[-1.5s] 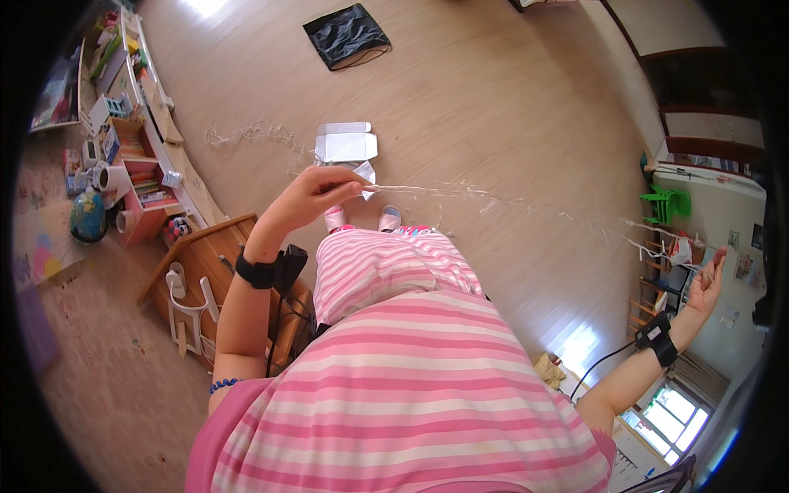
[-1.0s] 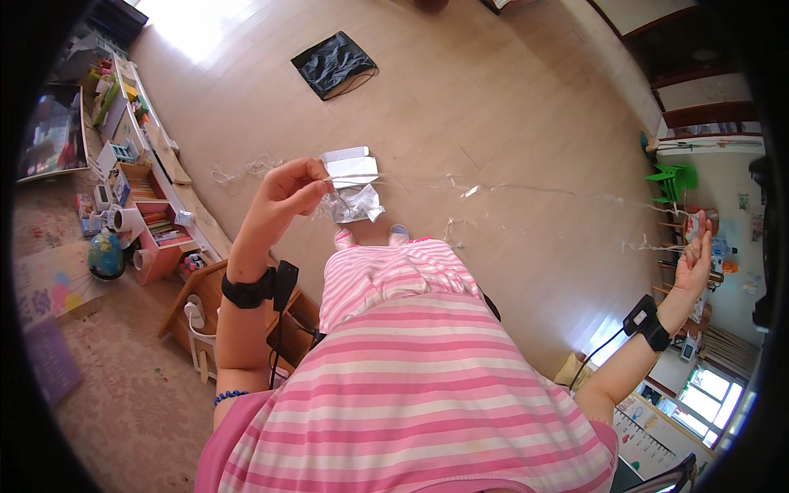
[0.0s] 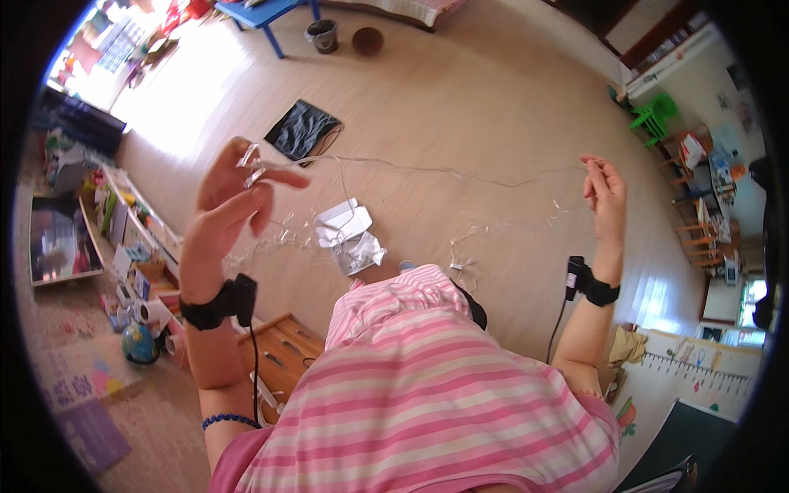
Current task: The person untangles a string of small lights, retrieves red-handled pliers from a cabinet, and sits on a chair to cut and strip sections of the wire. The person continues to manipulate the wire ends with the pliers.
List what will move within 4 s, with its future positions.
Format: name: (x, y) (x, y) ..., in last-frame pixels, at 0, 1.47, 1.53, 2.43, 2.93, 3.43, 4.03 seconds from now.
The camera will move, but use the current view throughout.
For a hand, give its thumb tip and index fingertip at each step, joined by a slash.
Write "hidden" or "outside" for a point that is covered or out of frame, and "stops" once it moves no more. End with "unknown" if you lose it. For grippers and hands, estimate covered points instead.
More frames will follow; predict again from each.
string of small lights: (425, 185) (411, 210) (409, 210) (416, 214) (411, 220) (415, 215) (378, 242)
left hand: (265, 192)/(263, 158) (373, 178)/(384, 182) (367, 175)/(378, 182) (363, 182)/(383, 182) (385, 210)/(396, 188) (394, 214)/(417, 219) (340, 173)/(356, 191)
right hand: (592, 162)/(582, 158) (494, 168)/(470, 146) (485, 173)/(461, 160) (499, 187)/(492, 191) (498, 184)/(488, 190) (481, 181)/(479, 187) (440, 267)/(433, 249)

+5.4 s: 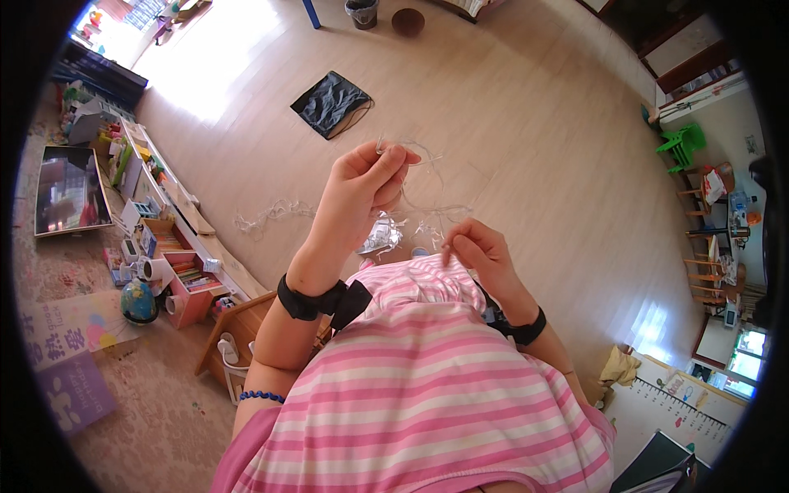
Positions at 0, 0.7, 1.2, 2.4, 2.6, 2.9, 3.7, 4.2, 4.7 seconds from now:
string of small lights: (417, 207) (439, 217) (445, 217) (429, 213) (430, 218) (429, 227) (446, 233) (460, 231) (463, 232)
left hand: (396, 148)/(412, 162) (384, 144)/(403, 157) (379, 147)/(401, 158) (429, 199)/(433, 194) (431, 207)/(438, 203) (403, 184)/(421, 189) (365, 170)/(384, 172) (444, 234)/(446, 217) (451, 229)/(454, 222)
right hand: (449, 243)/(440, 247) (541, 277)/(532, 275) (519, 218)/(508, 216) (449, 228)/(451, 216) (454, 220)/(454, 203) (459, 253)/(460, 245) (551, 216)/(543, 209) (488, 191)/(479, 187) (476, 187)/(469, 182)

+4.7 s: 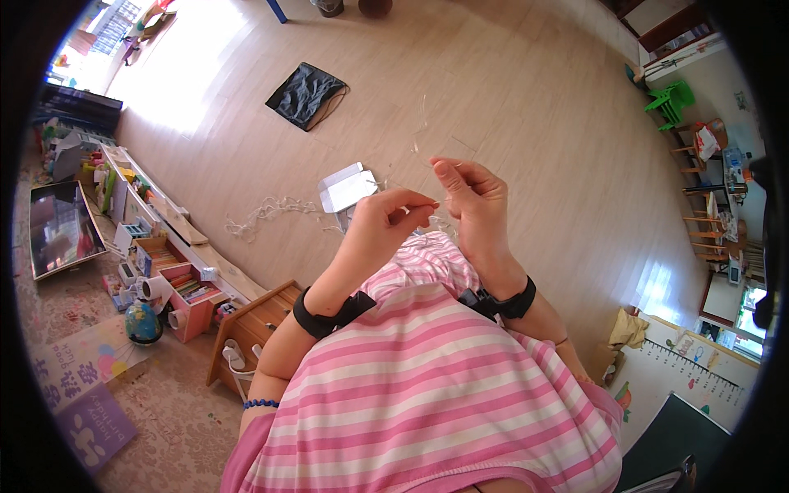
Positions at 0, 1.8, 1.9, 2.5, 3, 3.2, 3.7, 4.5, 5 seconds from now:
string of small lights: (438, 216) (394, 216) (394, 216) (418, 208) (400, 199) (396, 217) (403, 225) (404, 214) (408, 209)
left hand: (425, 214)/(428, 206) (192, 216)/(198, 211) (192, 214)/(199, 210) (248, 185)/(259, 181) (351, 180)/(360, 177) (361, 191)/(369, 187) (381, 210)/(382, 202) (328, 180)/(327, 181) (361, 212)/(360, 209)
right hand: (444, 167)/(437, 162) (622, 159)/(619, 153) (621, 159)/(618, 152) (541, 130)/(538, 127) (419, 173)/(396, 168) (412, 190)/(394, 162) (406, 208)/(382, 157) (425, 186)/(425, 187) (399, 210)/(399, 202)

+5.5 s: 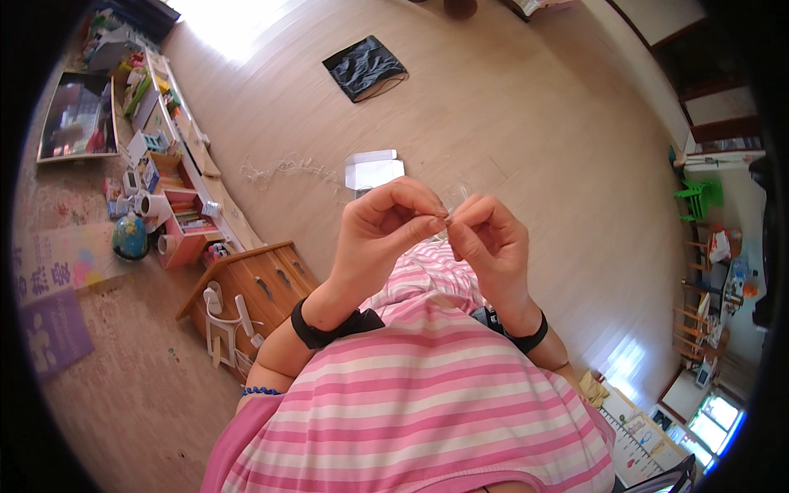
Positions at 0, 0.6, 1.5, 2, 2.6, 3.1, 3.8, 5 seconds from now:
string of small lights: (448, 216) (408, 227) (409, 266) (432, 270) (469, 242) (472, 241) (472, 241) hidden
left hand: (437, 223)/(434, 215) (378, 238)/(381, 232) (374, 295)/(381, 295) (419, 287)/(423, 290) (405, 353)/(404, 342) (411, 348)/(411, 340) (618, 399)/(624, 400) (586, 437)/(586, 436)
right hand: (451, 231)/(456, 230) (392, 245)/(392, 234) (379, 292)/(377, 289) (427, 287)/(426, 283) (523, 251)/(521, 253) (515, 304)/(514, 306) (413, 417)/(410, 416) (476, 376)/(477, 372)

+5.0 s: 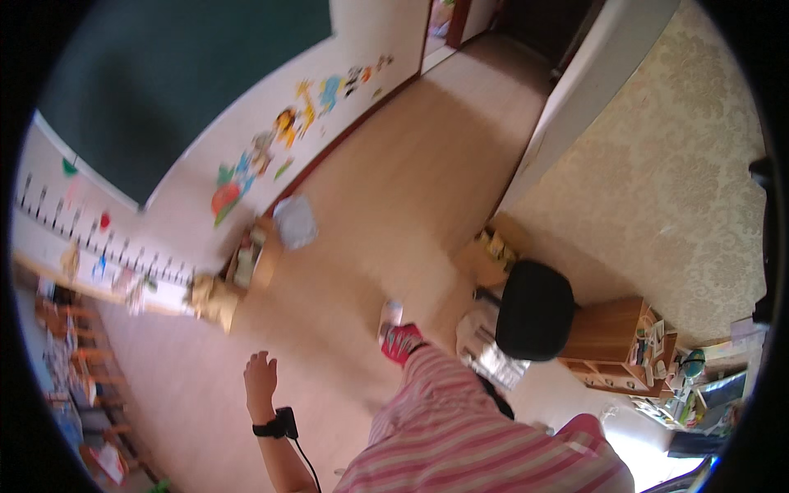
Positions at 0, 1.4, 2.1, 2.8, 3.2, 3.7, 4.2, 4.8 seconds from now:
wooden cabinet door with red decoration: hidden (567, 58) (567, 58) (571, 57) (572, 59) (556, 52) (553, 58) (547, 61)
left hand: (277, 362)/(270, 356) (428, 37)/(422, 39) (513, 14)/(517, 15) (532, 11)/(533, 12) (541, 16)/(542, 18) (560, 51)/(560, 53) (575, 78)/(577, 80) (572, 80)/(572, 84)
right hand: (505, 411)/(504, 415) (525, 92)/(524, 95) (537, 86)/(536, 89) (569, 49)/(570, 51) (568, 51)/(570, 55) (536, 36)/(538, 39) (532, 37)/(530, 39) (525, 39)/(524, 40)

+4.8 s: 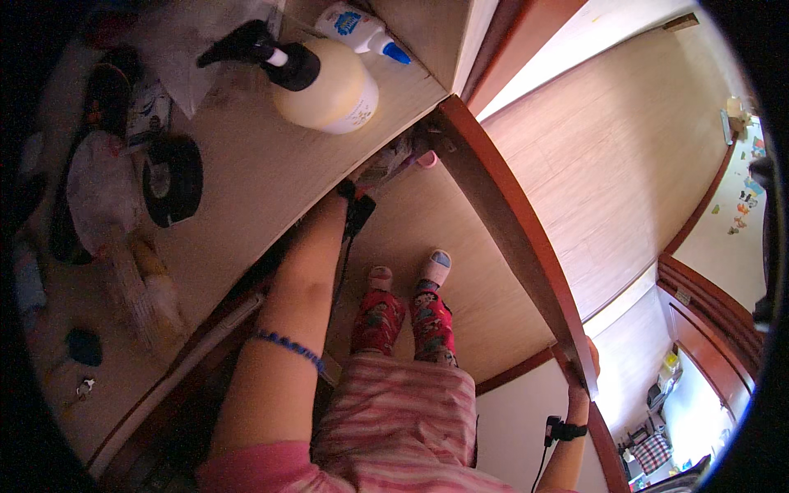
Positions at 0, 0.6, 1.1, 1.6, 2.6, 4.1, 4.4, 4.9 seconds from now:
red-handled pliers: hidden (362, 405) outside (696, 298) (754, 158) hidden hidden hidden
wooden cabinet door with red decoration: (518, 240) (454, 277) outside hidden hidden hidden hidden hidden
left hand: (381, 149)/(380, 144) (358, 453)/(351, 440) outside (710, 215)/(695, 218) unknown
right hand: (571, 352)/(580, 342) (451, 378)/(463, 364) outside/(535, 482) (694, 302)/(691, 293) (753, 159)/(752, 158) unknown

